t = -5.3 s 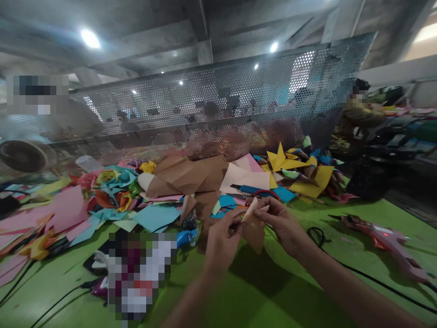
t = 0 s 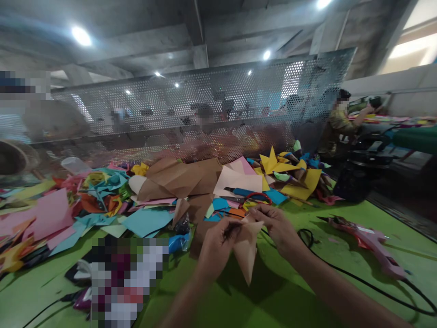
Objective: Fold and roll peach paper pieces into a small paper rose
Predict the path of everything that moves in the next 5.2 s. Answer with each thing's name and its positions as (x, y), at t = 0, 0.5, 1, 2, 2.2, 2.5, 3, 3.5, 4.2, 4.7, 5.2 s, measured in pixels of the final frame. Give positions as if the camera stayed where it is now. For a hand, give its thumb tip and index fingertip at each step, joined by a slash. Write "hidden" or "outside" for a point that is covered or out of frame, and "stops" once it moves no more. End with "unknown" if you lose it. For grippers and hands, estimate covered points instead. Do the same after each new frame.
small folded peach paper: (247, 248) (241, 242) (244, 233) (236, 225) (240, 229) (236, 223) (232, 230) (242, 236) (246, 250) (235, 235) (234, 228)
left hand: (239, 227)/(242, 224) (232, 224)/(237, 221) (244, 227)/(245, 224) (235, 234)/(234, 241) (231, 225)/(226, 230) (232, 217)/(231, 221) unknown
right hand: (249, 209)/(252, 219) (248, 212)/(248, 219) (251, 207)/(258, 219) (240, 224)/(240, 224) (242, 222)/(248, 225) (240, 220)/(252, 225) (240, 222)/(245, 226) (238, 223)/(243, 227) (244, 217)/(246, 222) (238, 223)/(245, 225) (240, 222)/(244, 220)

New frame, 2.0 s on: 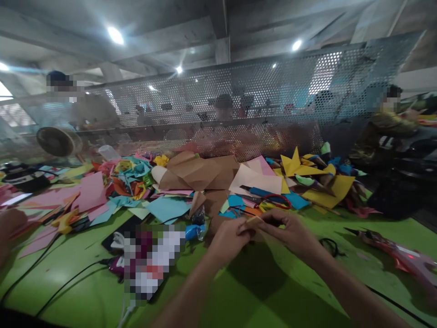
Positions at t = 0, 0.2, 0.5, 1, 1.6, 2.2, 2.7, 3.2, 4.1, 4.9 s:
small folded peach paper: (253, 223) (257, 228) (253, 221) (248, 227) (258, 235) (262, 249) (251, 233) (251, 226) (249, 228) (250, 218)
left hand: (251, 232)/(249, 239) (248, 222)/(242, 227) (249, 215)/(247, 219) unknown
right hand: (258, 223)/(257, 223) (260, 221)/(265, 225) (259, 219)/(270, 225) (257, 221)/(262, 226) (255, 222)/(259, 226) (262, 216)/(263, 222) (256, 221)/(262, 225) (258, 220)/(261, 220) (265, 223)/(258, 220) (266, 216)/(263, 209)

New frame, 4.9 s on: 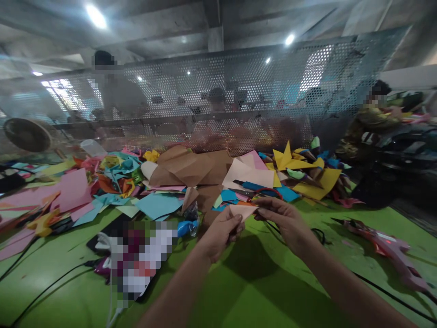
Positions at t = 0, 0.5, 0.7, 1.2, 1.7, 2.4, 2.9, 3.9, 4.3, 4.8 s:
small folded peach paper: (242, 212) (244, 213) (243, 214) (244, 216) (243, 208) (244, 208) (252, 207) (241, 222) stops
left hand: (247, 214)/(243, 216) (249, 215)/(239, 220) (248, 217)/(239, 221) (242, 217)/(239, 220) (237, 204)/(236, 207) (246, 214)/(247, 212) (249, 219)/(246, 232) (230, 204)/(228, 213) (232, 206)/(232, 214) (237, 213)/(235, 218)
right hand: (258, 209)/(255, 202) (256, 208)/(257, 218) (254, 211)/(253, 217) (251, 218)/(254, 222) (249, 217)/(254, 220) (247, 218)/(252, 221) (250, 215)/(253, 216) (249, 221)/(254, 227) stops

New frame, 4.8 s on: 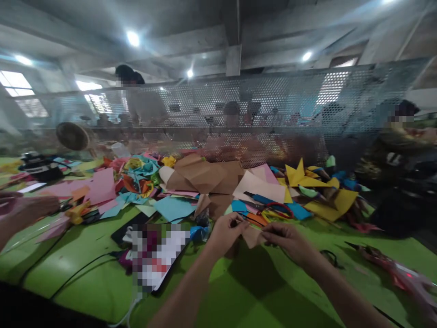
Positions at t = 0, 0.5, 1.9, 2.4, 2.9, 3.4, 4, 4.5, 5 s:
small folded peach paper: (251, 235) (255, 235) (252, 234) (247, 252) (239, 263) (246, 257) (239, 238) (236, 237) (233, 236)
square peach paper sheet: (257, 188) (257, 188) (257, 188) (257, 188) (257, 188) (257, 187) (260, 206) (265, 236) (251, 288)
left hand: (248, 224)/(245, 229) (244, 225)/(241, 231) (229, 246)/(231, 233) (239, 238)/(239, 245) (228, 251)/(228, 260) (237, 270)/(243, 263) (234, 267)/(242, 243) (231, 259)/(233, 245) outside/(245, 296)
right hand: (260, 235)/(262, 240) (264, 231)/(264, 234) (261, 231)/(260, 233) (255, 242)/(254, 247) (266, 219)/(263, 221) (274, 187)/(276, 182) unknown

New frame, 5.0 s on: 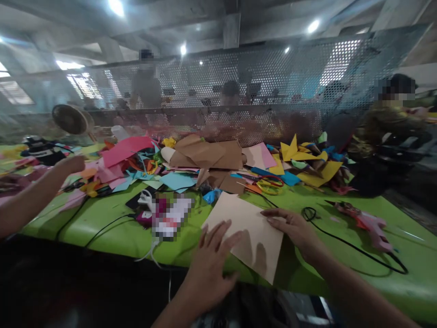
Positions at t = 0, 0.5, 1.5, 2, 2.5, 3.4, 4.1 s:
square peach paper sheet: (246, 232) (240, 240) (243, 224) (243, 223) (243, 223) (242, 223) (235, 220)
left hand: (231, 265)/(241, 233) (245, 277)/(254, 255) (230, 230)/(228, 236) (229, 229)/(226, 234) (228, 229)/(226, 233) (227, 230)/(226, 231) (250, 271)/(253, 238)
right hand: (267, 218)/(262, 215) (277, 264)/(263, 239) (277, 284)/(261, 241) (273, 278)/(259, 241) (271, 272)/(260, 240) (271, 271)/(259, 236) (273, 271)/(260, 234)

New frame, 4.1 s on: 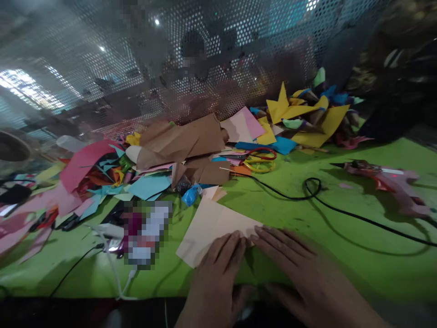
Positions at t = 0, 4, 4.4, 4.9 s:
square peach paper sheet: (215, 230) (230, 239) (224, 246) (238, 250)
left hand: (248, 282)/(245, 240) (219, 271)/(225, 244) (222, 285)/(226, 255) (247, 310)/(251, 274)
right hand: (275, 276)/(251, 238) outside (271, 277)/(251, 251) (291, 298)/(268, 282)

